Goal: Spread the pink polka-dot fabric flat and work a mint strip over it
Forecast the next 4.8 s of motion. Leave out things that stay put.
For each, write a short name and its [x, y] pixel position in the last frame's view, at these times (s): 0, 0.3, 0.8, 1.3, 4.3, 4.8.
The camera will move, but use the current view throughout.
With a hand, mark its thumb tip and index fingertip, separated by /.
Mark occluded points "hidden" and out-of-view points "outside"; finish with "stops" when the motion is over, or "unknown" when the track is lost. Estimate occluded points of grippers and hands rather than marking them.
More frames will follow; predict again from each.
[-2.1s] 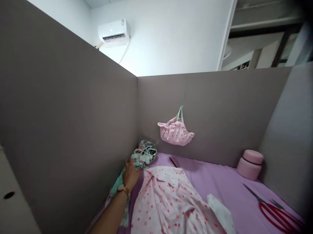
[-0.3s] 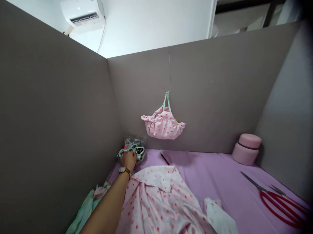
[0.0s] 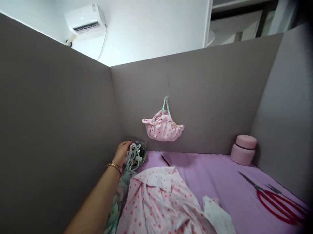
mint fabric strip: [131, 155] [127, 156] outside outside hidden hidden
left hand: [133, 142]/[133, 145] [128, 139]/[130, 144] outside outside unknown

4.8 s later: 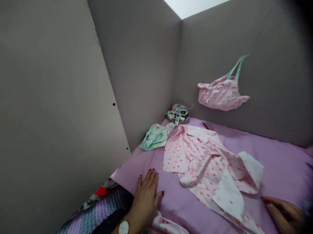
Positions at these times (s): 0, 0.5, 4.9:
pink polka-dot fabric: [208, 166] [208, 166] [215, 154]
left hand: [160, 193]/[161, 176] [156, 156]/[155, 144] unknown

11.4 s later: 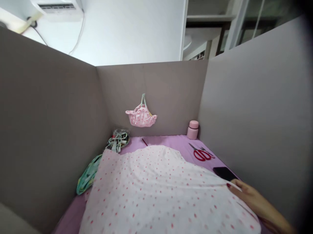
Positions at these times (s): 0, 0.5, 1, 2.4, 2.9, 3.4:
pink polka-dot fabric: hidden hidden [171, 160] [163, 184] [160, 185] [160, 182]

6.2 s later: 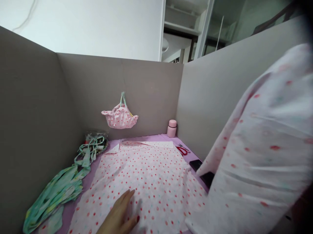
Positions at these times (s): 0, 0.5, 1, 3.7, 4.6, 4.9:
pink polka-dot fabric: hidden hidden [172, 194] [158, 179] [145, 175] [147, 172]
left hand: [135, 216]/[134, 192] [170, 156]/[178, 154] [114, 172]/[112, 176] [142, 146]/[143, 141] unknown

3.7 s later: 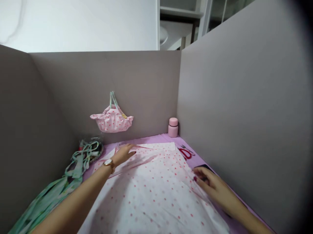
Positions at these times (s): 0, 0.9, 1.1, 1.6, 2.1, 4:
pink polka-dot fabric: [154, 195] [144, 183] [145, 181] [144, 178] [145, 177] [142, 164]
right hand: [196, 179]/[193, 173] [182, 151]/[179, 151] [180, 148]/[177, 145] [170, 149]/[169, 150] [171, 155]/[170, 155] [179, 142]/[177, 143]

